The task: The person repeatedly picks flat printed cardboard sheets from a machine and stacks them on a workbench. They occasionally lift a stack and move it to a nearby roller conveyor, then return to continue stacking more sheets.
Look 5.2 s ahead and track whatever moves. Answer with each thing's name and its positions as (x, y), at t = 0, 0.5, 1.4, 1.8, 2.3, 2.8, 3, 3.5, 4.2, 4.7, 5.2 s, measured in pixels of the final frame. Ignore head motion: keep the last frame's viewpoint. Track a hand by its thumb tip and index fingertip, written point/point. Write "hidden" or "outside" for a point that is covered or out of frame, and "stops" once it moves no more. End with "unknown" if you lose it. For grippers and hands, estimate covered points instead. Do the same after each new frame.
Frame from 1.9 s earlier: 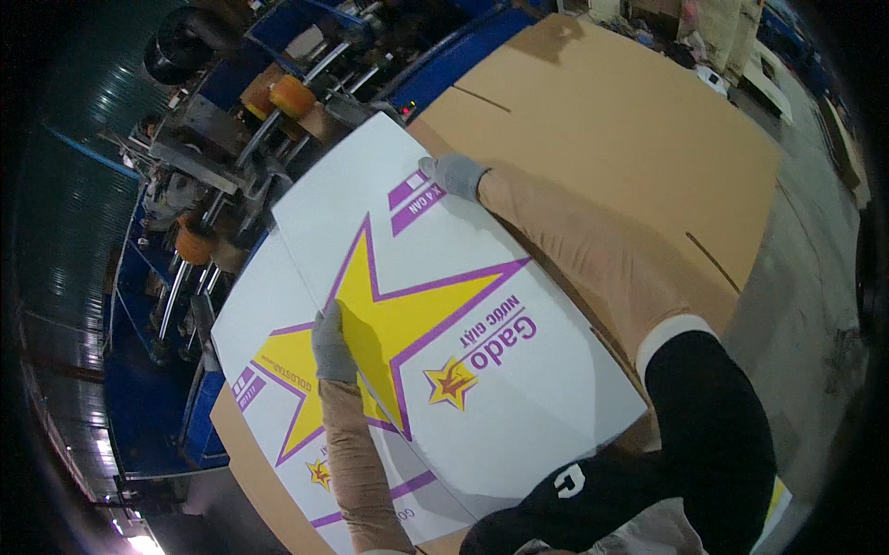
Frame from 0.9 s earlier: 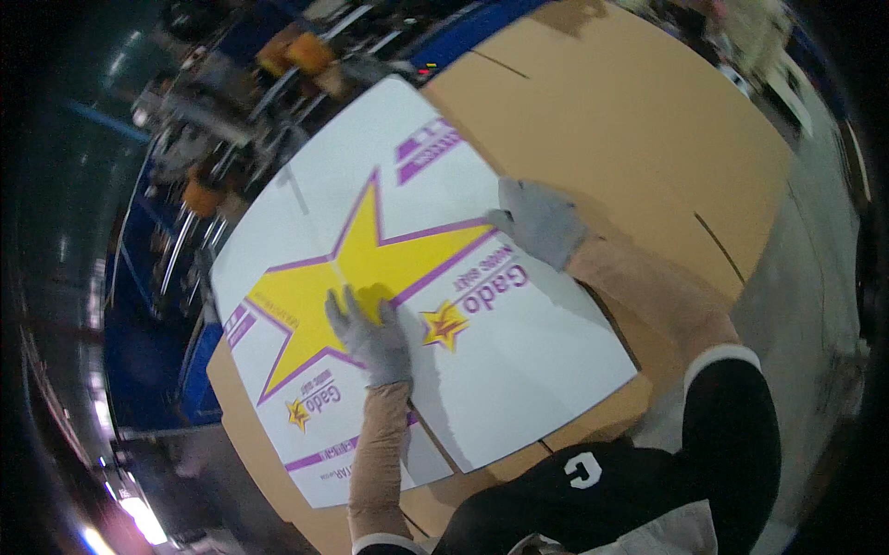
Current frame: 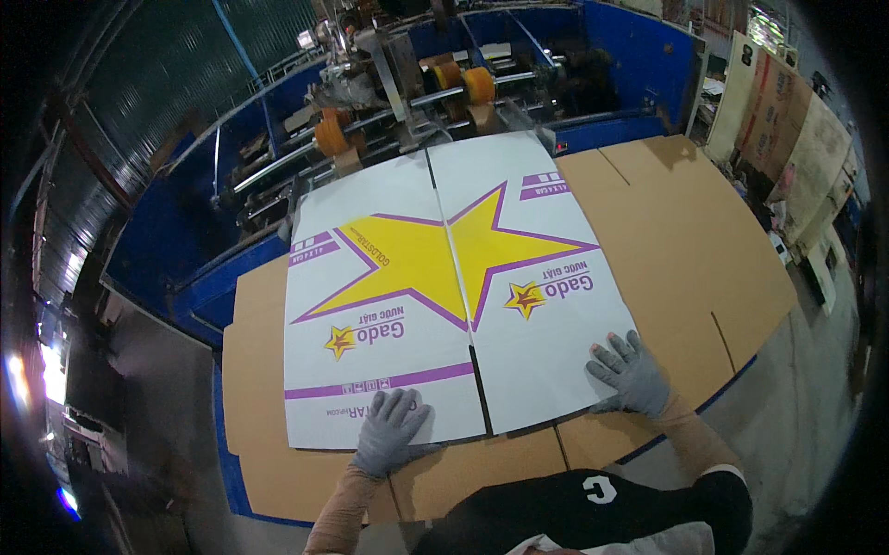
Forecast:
white cardboard box with yellow star print: (456, 277) (458, 336) (467, 332) (467, 332) (467, 332) (467, 332) hidden hidden hidden hidden hidden
white cardboard box with yellow star print: (653, 277) (653, 277) (479, 403) (529, 386) (605, 402) (555, 404) (537, 415) (474, 443) (511, 443) (493, 408) (485, 378)
left hand: (435, 447)/(422, 405) (427, 410)/(431, 383) (302, 546)/outside (291, 539)/(269, 536) outside/(459, 554) outside outside (260, 553)/(244, 546) (430, 553)/(443, 536) (436, 536)/(449, 520) (436, 519)/(456, 505)
right hand: (596, 411)/(593, 364) (601, 366)/(601, 333) (595, 398)/(601, 384) (586, 482)/(593, 467) (541, 500)/(538, 478) (587, 388)/(534, 380) (568, 403)/(529, 394) (767, 451)/(763, 441) (649, 527)/(660, 511) (589, 506)/(576, 492) (586, 481)/(574, 466)

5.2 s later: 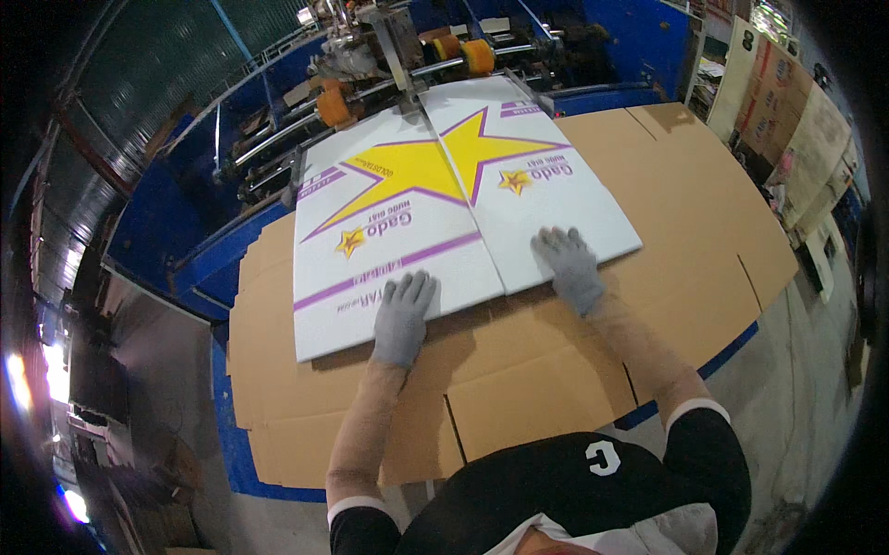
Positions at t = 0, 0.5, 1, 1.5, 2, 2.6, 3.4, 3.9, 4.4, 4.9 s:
white cardboard box with yellow star print: (451, 201) (421, 157) stops
left hand: (413, 308)/(429, 280) (358, 406)/(334, 385) (309, 484)/(294, 496) (311, 456)/(284, 458) (577, 483)/(596, 470) (649, 470)/(649, 463) (726, 449)/(726, 449) (734, 325)/(730, 325) (708, 296)/(701, 301) (692, 226)/(687, 231)
right hand: (557, 266)/(537, 240) (579, 230)/(578, 217) (616, 295)/(612, 282) (634, 350)/(634, 334) (622, 529)/(616, 534) (682, 497)/(681, 494) (729, 460)/(729, 462) (760, 412)/(757, 414) (772, 277)/(769, 279) (741, 241)/(740, 243)

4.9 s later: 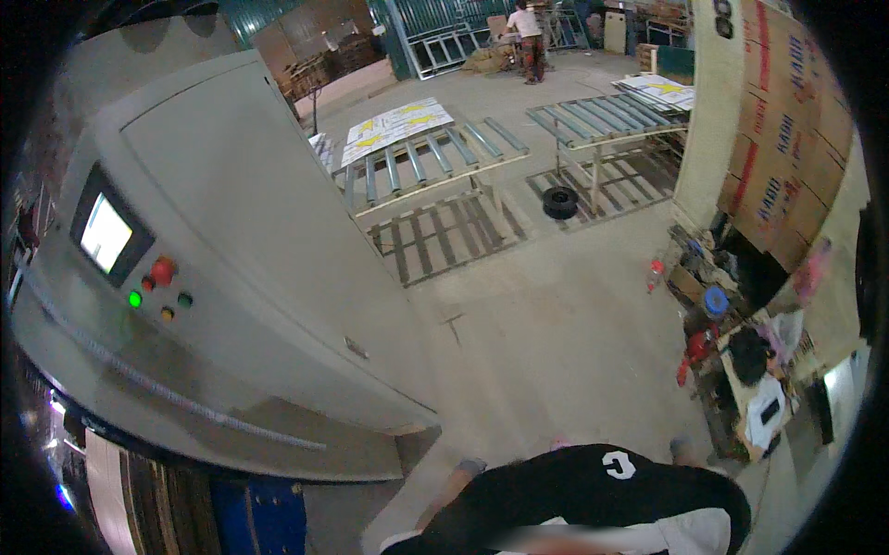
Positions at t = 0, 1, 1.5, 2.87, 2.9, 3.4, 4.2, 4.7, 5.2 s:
white cardboard box with yellow star print: (396, 128) (396, 128) (396, 128) (316, 181) (317, 181) (316, 180) (304, 182) stops
left hand: (489, 457)/(487, 456) (401, 235)/(401, 238) (328, 197)/(326, 200) (307, 226)/(307, 227) (310, 229)/(310, 230) (308, 228)/(308, 224) (293, 197)/(291, 195) (300, 193)/(296, 184) (301, 189)/(297, 181)
right hand: (658, 444)/(659, 443) (526, 243)/(529, 245) (385, 172)/(385, 175) (365, 170)/(367, 174) (367, 171)/(367, 176) (368, 178)/(370, 184) (340, 192)/(339, 190) (341, 199)/(340, 199) (338, 199)/(334, 191)

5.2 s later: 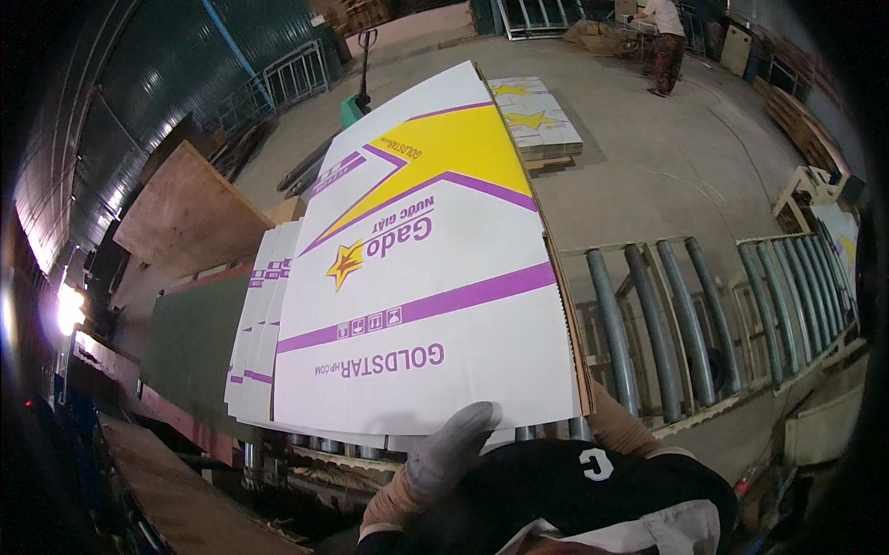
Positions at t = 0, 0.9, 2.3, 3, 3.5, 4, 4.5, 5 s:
white cardboard box with yellow star print: (424, 271) (440, 271) (433, 239) (425, 272) (410, 344) (450, 363) stops
left hand: (494, 440)/(490, 411) (424, 328)/(475, 296) (241, 153)/(288, 124) (258, 204)/(309, 174) (414, 430)/(424, 427) (542, 514)/(537, 508) outside outside
right hand: (526, 349)/(524, 327) (612, 268)/(619, 225) (590, 71)/(552, 43) (605, 96)/(590, 84) (548, 438)/(533, 415) (566, 455)/(557, 437) (562, 540)/(554, 534) outside

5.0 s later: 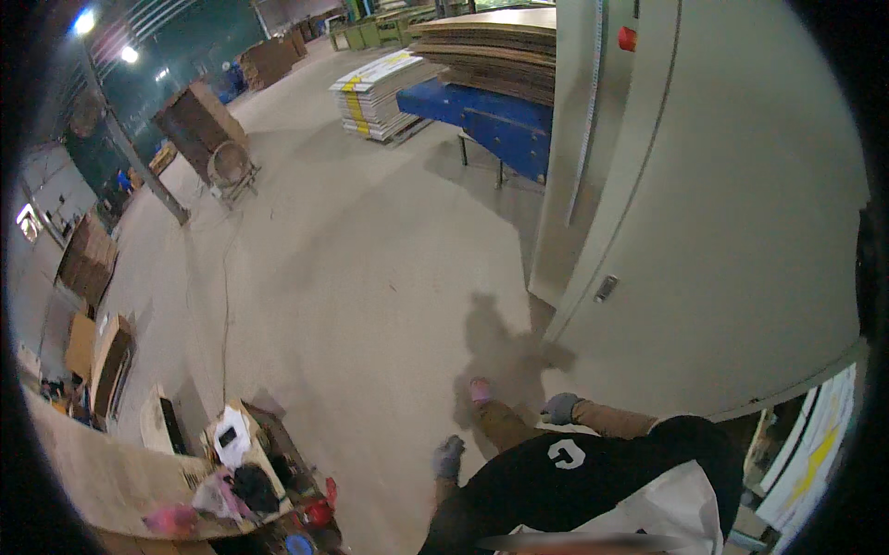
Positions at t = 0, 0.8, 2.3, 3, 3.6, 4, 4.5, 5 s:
left hand: (458, 437)/(459, 435) (343, 329)/(344, 334) (392, 145)/(388, 151) (480, 66)/(481, 68) (521, 13)/(526, 12) (526, 17)/(530, 17) (633, 33)/(643, 34) (668, 56)/(676, 63)
right hand: (543, 423)/(542, 415) (480, 97)/(493, 87) unknown

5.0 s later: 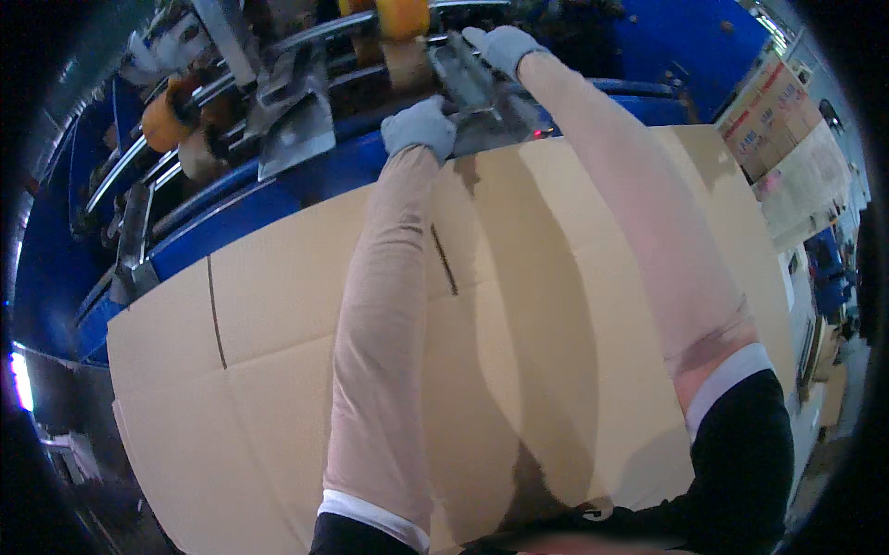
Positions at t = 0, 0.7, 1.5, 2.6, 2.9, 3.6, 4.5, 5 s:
left hand: (456, 116)/(444, 110) (451, 120)/(450, 111) (461, 122)/(444, 117) (457, 120)/(443, 115) (456, 121)/(444, 115) (458, 121)/(441, 119) (447, 48)/(449, 42) (451, 54)/(457, 41)
right hand: (481, 43)/(475, 37) (480, 52)/(487, 50) (498, 105)/(511, 102) (515, 104)/(508, 96) (504, 50)/(511, 40) (485, 47)/(492, 50) (471, 94)/(469, 93) (470, 87)/(466, 86)

